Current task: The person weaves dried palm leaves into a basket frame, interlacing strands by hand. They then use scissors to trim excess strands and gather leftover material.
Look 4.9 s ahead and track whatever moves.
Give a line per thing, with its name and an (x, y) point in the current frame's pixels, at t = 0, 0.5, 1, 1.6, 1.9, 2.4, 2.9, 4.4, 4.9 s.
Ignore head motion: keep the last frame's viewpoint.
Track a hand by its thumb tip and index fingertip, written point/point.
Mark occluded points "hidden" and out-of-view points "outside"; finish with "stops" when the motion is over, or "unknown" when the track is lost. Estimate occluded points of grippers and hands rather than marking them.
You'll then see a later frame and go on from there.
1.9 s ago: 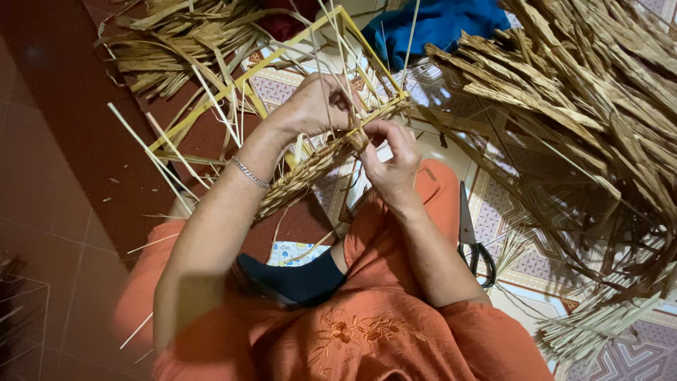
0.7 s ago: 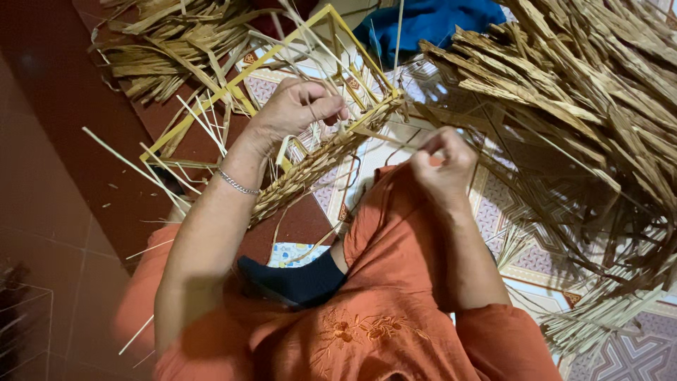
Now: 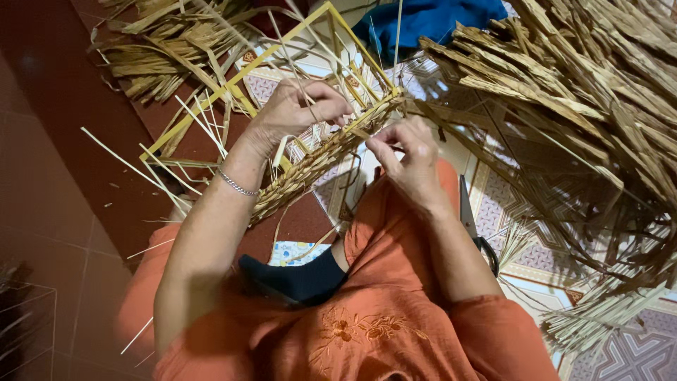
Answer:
dried palm leaf strand: (366, 137) (363, 143) (359, 124) (348, 116) (348, 121) (349, 126) (357, 126) (370, 127) (351, 106)
left hand: (341, 106)/(346, 111) (333, 112)/(347, 105) (345, 127)/(350, 111) (344, 127)/(346, 112) (333, 112)/(348, 92) (348, 121)/(344, 109) (357, 124)/(356, 107) (353, 110)/(353, 108) (349, 132)/(365, 104)
right hand: (369, 140)/(380, 140) (381, 159)/(373, 150) (369, 143)/(372, 158) (355, 121)/(362, 145) (371, 134)/(378, 127) (360, 131)/(371, 131) (364, 139)/(367, 128) (378, 130)/(388, 130) (359, 131)/(356, 125)

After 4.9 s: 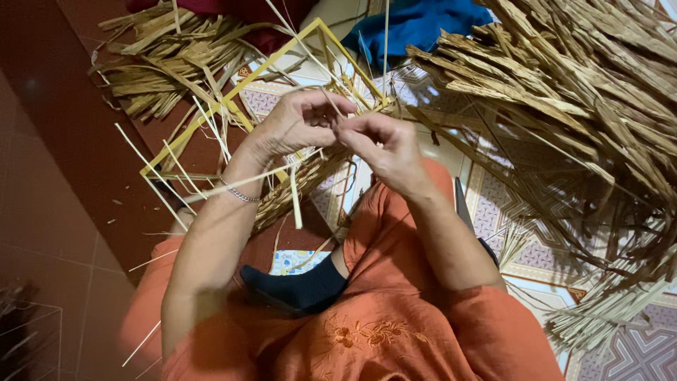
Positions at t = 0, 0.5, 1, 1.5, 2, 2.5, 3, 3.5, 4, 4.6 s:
dried palm leaf strand: (336, 112) (337, 119) (337, 118) (340, 121) (348, 123) (348, 127) (347, 131) (366, 132) (365, 140) (362, 127)
left hand: (336, 137)/(350, 109) (334, 110)/(311, 66) (328, 111)/(340, 99) (344, 119)/(340, 108) (354, 120)/(349, 108) (355, 124)/(354, 115) (351, 123)/(353, 99) (336, 126)/(349, 111) (345, 114)/(348, 121) (343, 112)/(349, 112)
right hand: (346, 136)/(343, 131) (361, 127)/(387, 94) (357, 126)/(382, 95) (360, 130)/(395, 98) (364, 131)/(395, 108) (360, 131)/(365, 125) (357, 132)/(363, 134) (383, 136)/(389, 129) (372, 144)/(387, 151) (377, 129)/(377, 130)

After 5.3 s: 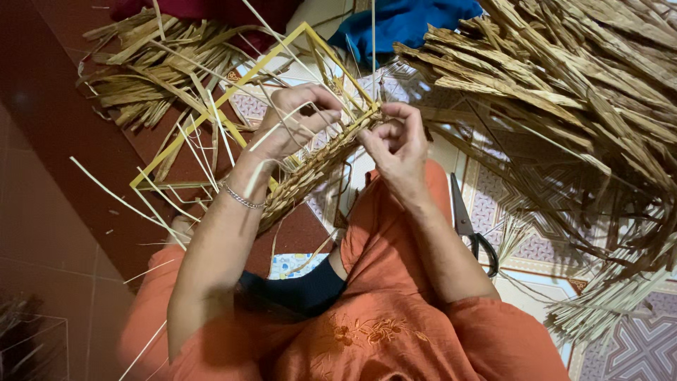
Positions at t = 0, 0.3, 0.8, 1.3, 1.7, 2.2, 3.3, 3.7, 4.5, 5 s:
dried palm leaf strand: (347, 119) (340, 123) (342, 121) (349, 120) (350, 125) (352, 128) (367, 124) (362, 118) (354, 118) (357, 125)
left hand: (340, 115)/(339, 109) (323, 127)/(320, 111) (333, 122)/(337, 115) (346, 128)/(345, 110) (349, 129)/(353, 108) (348, 128)/(347, 117) (349, 127)/(352, 118) (350, 127)/(351, 117) (342, 121)/(346, 113) (351, 129)/(347, 121)
right hand: (364, 134)/(384, 111) (358, 131)/(384, 108) (358, 131)/(385, 111) (359, 130)/(387, 109) (359, 132)/(365, 128) (358, 134)/(361, 131) (384, 120)/(389, 124) (376, 122)/(378, 118) (361, 132)/(391, 112) (364, 133)/(369, 128)

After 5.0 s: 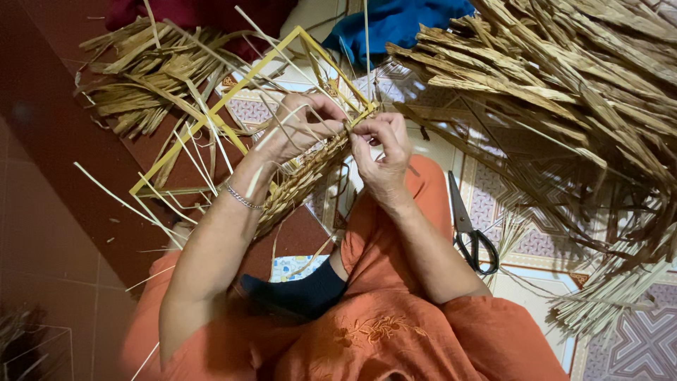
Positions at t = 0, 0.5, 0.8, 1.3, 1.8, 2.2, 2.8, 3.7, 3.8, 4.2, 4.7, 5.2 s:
dried palm leaf strand: hidden hidden hidden hidden (391, 112) (379, 121) (398, 126) (371, 60) (362, 55) (348, 93) (354, 110) (347, 112)
left hand: (343, 130)/(339, 122) (339, 129)/(340, 121) (341, 128)/(343, 120) (340, 132)/(344, 123) (334, 126)/(340, 122) (329, 119)/(337, 108) (328, 114)/(335, 105) (342, 97)/(342, 85) (338, 94)/(327, 81) (344, 98)/(356, 68) (339, 111)/(345, 96) (348, 119)/(348, 106)
right hand: (356, 134)/(360, 129) (351, 136)/(354, 129) (353, 134)/(357, 130) (355, 134)/(357, 134) (400, 125)/(404, 109) (388, 130)/(389, 122) (424, 131)/(424, 132) (387, 94)/(382, 65) (379, 90)/(379, 75) (374, 112)/(376, 88) (372, 137)/(383, 132) (359, 129)/(375, 125)

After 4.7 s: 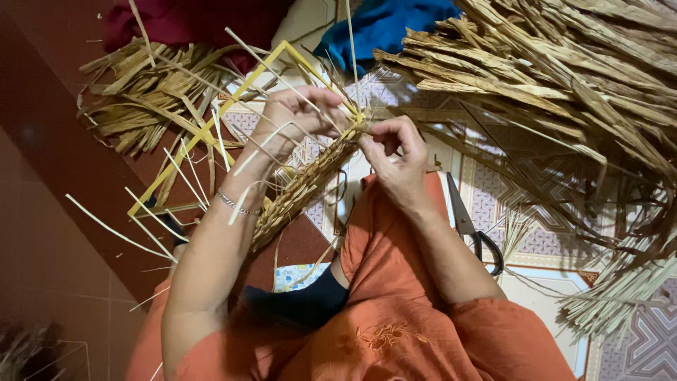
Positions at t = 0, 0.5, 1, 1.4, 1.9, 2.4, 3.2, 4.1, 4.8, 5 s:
dried palm leaf strand: (345, 114) (338, 116) (345, 125) (360, 133) (394, 145) (370, 139) (364, 155) (326, 113) stops
left hand: (330, 116)/(336, 100) (340, 123)/(340, 110) (342, 123)/(337, 105) (340, 117)/(340, 108) (340, 129)/(345, 121) (347, 144)/(346, 127) (345, 140)/(345, 129) (308, 92)/(275, 48) (310, 94)/(318, 98) (331, 120)/(334, 113)
right hand: (365, 140)/(376, 135) (352, 133)/(367, 128) (351, 138)/(357, 129) (377, 142)/(378, 141) (430, 156)/(429, 146) (367, 143)/(387, 147) (373, 175)/(376, 176) (362, 134)/(378, 118) (352, 137)/(371, 123) (352, 137)/(371, 124)

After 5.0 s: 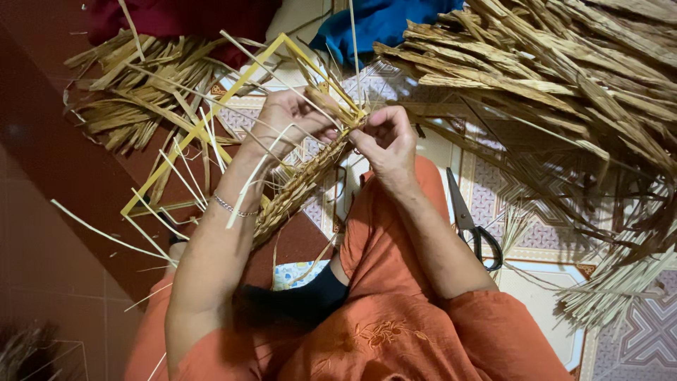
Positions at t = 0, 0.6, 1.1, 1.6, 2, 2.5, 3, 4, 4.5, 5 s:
dried palm leaf strand: (326, 104) (332, 111) (342, 126) (363, 159) (355, 146) (353, 148) (330, 97) (322, 111) (323, 114) (333, 125)
left hand: (333, 115)/(336, 108) (344, 127)/(342, 108) (344, 126)/(344, 101) (332, 132)/(345, 120) (338, 135)/(344, 123) (341, 118)/(339, 120) (327, 121)/(346, 95) (309, 120)/(309, 92) (322, 117)/(326, 110) (329, 129)/(332, 113)
right hand: (354, 133)/(374, 120) (353, 136)/(362, 130) (351, 137)/(359, 136) (387, 179)/(387, 187) (356, 155)/(352, 153) (345, 163)/(352, 160) (361, 132)/(348, 110) (345, 140)/(358, 137) (346, 143)/(355, 137) (338, 152)/(346, 150)

